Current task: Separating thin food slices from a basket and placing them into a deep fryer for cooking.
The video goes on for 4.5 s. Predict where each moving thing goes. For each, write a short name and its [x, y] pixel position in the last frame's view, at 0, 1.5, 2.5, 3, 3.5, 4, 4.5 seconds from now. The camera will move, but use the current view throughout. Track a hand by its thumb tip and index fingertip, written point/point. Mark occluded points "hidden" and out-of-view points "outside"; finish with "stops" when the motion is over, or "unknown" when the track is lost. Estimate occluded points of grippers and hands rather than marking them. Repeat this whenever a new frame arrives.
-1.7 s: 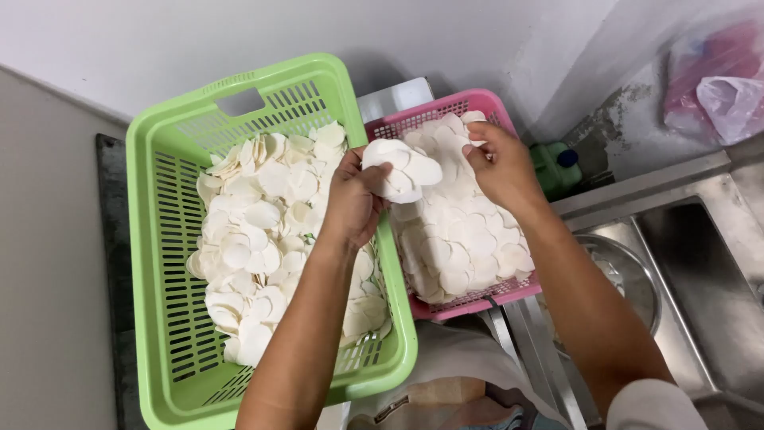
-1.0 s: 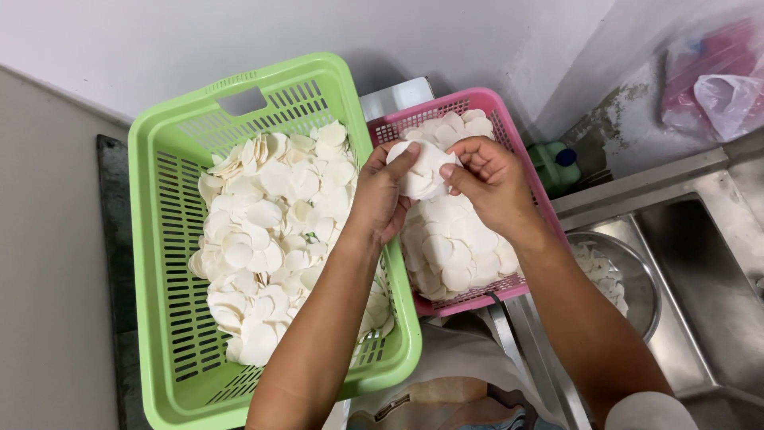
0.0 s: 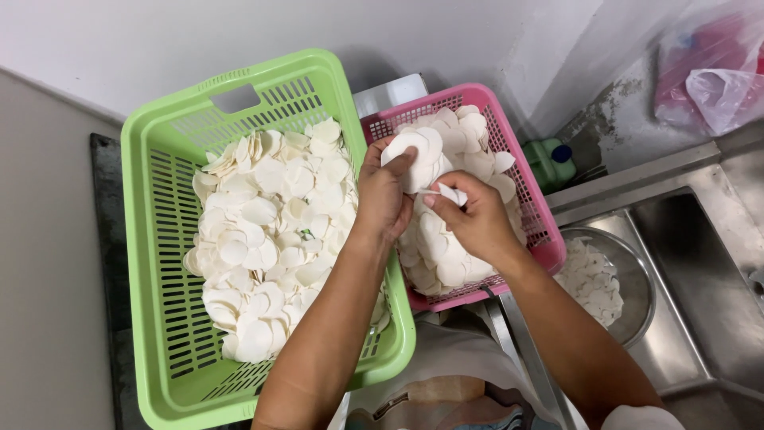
bunch of white slices: [419, 159] [385, 179] [408, 192] [397, 187] [418, 189] [435, 190] [438, 182]
left hand: [411, 149]/[400, 141] [383, 168]/[375, 152] [411, 180]/[408, 163] [395, 180]/[390, 158] [426, 171]/[424, 163] [438, 173]/[440, 177] [443, 159]/[420, 189]
right hand: [429, 198]/[432, 185] [600, 253]/[595, 250] [438, 140]/[446, 142] [438, 135]/[437, 132] [453, 147]/[450, 157] [491, 161]/[490, 145] [594, 224]/[596, 226]

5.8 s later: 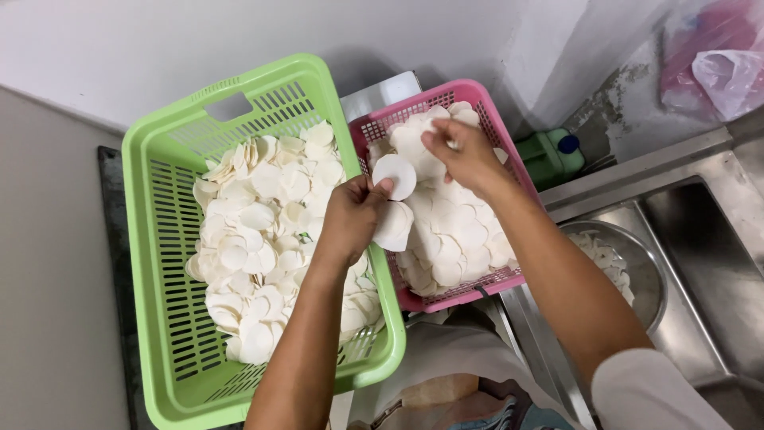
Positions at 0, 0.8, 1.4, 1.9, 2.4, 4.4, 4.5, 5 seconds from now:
bunch of white slices: [393, 201] [432, 187] [408, 201] hidden hidden hidden hidden hidden
small round white slice: hidden hidden hidden [508, 169] [589, 222] hidden hidden hidden
left hand: [391, 181]/[388, 202] [441, 187]/[432, 177] [409, 177]/[406, 178] [420, 193]/[418, 166] [311, 226]/[310, 214] [256, 263]/[250, 247] [258, 250]/[250, 241] [263, 238]/[265, 231]
right hand: [425, 135]/[433, 123] [445, 175]/[448, 164] [427, 173]/[422, 162] [475, 171]/[490, 176] [590, 218]/[593, 210] [644, 300]/[637, 297] [627, 299]/[620, 297] [569, 287]/[568, 281]

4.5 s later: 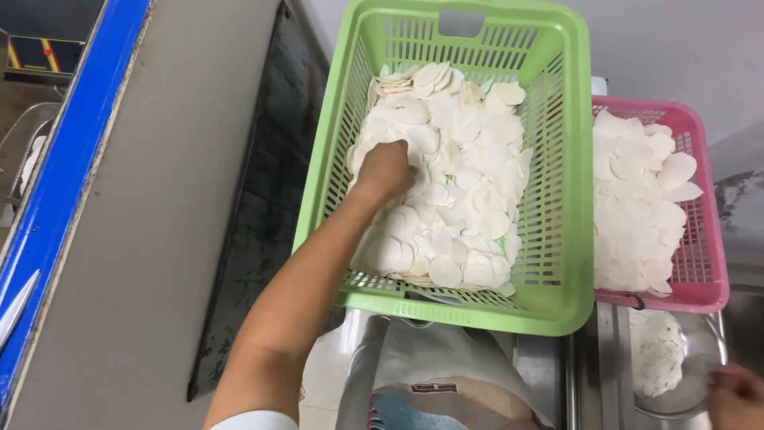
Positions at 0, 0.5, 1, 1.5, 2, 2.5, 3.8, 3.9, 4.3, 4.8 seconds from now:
bunch of white slices: hidden hidden [572, 184] [602, 175] [650, 172] [634, 193] [680, 235] [670, 228] [663, 203] [659, 211]
left hand: [415, 171]/[403, 159] [402, 164]/[402, 159] [570, 191]/[548, 154] [595, 183]/[587, 149] [643, 151]/[631, 152] [648, 185]/[641, 170] [675, 243]/[682, 219] [666, 231]/[669, 206] [676, 199]/[662, 177] [675, 214]/[666, 188]
right hand: [714, 367]/[706, 362] [710, 330]/[707, 325] [569, 211]/[578, 190] [608, 174]/[602, 157] [680, 158]/[675, 163] [683, 179]/[691, 168] [717, 222]/[722, 210] [715, 218]/[725, 205] [681, 226]/[690, 214] [684, 221]/[685, 205]

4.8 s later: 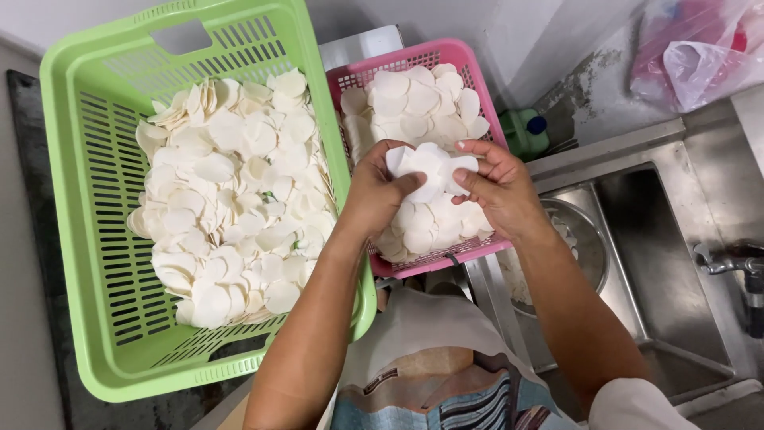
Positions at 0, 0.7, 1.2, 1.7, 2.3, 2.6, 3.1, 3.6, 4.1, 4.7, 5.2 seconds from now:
bunch of white slices: [427, 172] [425, 176] [423, 177] [415, 178] [423, 178] [433, 184] [440, 167] [389, 163] [410, 163] [390, 157] [420, 177]
thin white slice: hidden [531, 205] [573, 224] [607, 240] [597, 219] hidden hidden hidden hidden hidden hidden
left hand: [430, 176]/[419, 150] [423, 185]/[418, 160] [422, 182]/[416, 161] [416, 182]/[407, 161] [424, 183]/[415, 161] [434, 193]/[425, 169] [432, 186]/[427, 163] [407, 168]/[403, 147] [421, 163]/[412, 151] [400, 158]/[389, 145] [421, 172]/[423, 160]
right hand: [457, 171]/[459, 152] [526, 206]/[531, 197] [581, 260]/[591, 265] [607, 249]/[620, 249] [605, 230]/[613, 234] [481, 201]/[488, 172] [463, 163]/[463, 164] [471, 178]/[476, 165] [465, 174]/[471, 150] [448, 108]/[458, 87] [477, 177]/[482, 169]

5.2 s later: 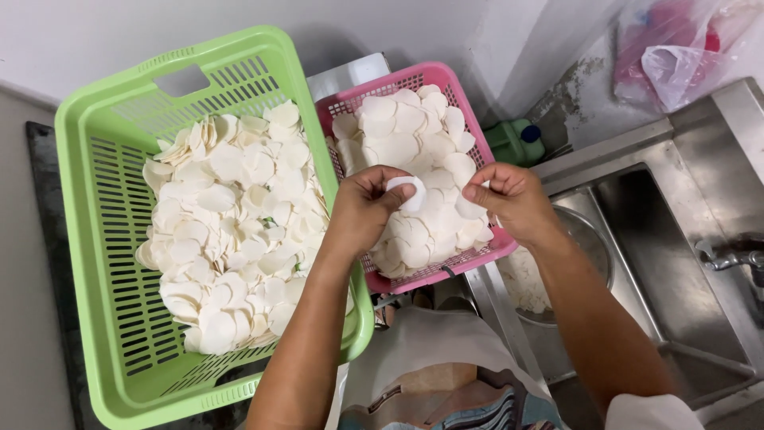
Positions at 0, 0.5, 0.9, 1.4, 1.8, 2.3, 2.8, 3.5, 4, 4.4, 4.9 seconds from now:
bunch of white slices: [407, 192] [455, 200] hidden hidden hidden hidden hidden hidden hidden hidden hidden
bunch of white slices: hidden hidden hidden hidden hidden hidden hidden hidden hidden [235, 229] [289, 214]
left hand: [408, 188]/[409, 177] [452, 213]/[448, 198] [400, 210]/[405, 197] [319, 228]/[289, 167] [224, 262]/[204, 222] [229, 243]/[225, 211] [265, 240]/[279, 223] [294, 267]/[271, 224] [293, 262]/[292, 249] [220, 252]/[231, 224] [288, 259]/[284, 228]
right hand: [464, 189]/[468, 181] [458, 203]/[462, 194] [477, 199]/[479, 187] [483, 137]/[469, 127] [416, 203]/[417, 180] [413, 213]/[420, 208] [500, 252]/[502, 256] [494, 270]/[499, 274] [503, 258]/[509, 257] [508, 238]/[515, 237] [447, 228]/[451, 224]

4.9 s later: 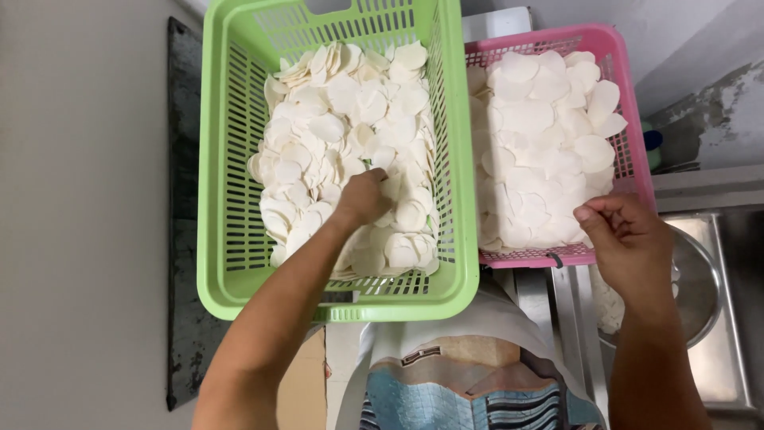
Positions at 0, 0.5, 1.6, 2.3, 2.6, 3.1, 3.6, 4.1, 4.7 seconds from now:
bunch of white slices: [414, 156] [514, 149] [564, 88] [536, 93] hidden hidden hidden hidden hidden
bunch of white slices: hidden hidden hidden hidden hidden hidden [424, 210] [516, 116] [538, 86]
left hand: [387, 204]/[387, 173] [529, 160]/[529, 138] [538, 106]/[543, 91] [528, 71]/[526, 58] [507, 82]/[516, 57] [378, 192]/[374, 180] [424, 223]/[420, 216] [518, 139]/[508, 117] [530, 112]/[521, 96]
right hand: [583, 212]/[589, 209] [540, 146]/[543, 122] [577, 78]/[584, 75] [553, 97]/[560, 84] [620, 114]/[632, 103] [704, 231]/[708, 223] [634, 218]/[642, 202] [514, 160]/[538, 131] [572, 174]/[596, 154]

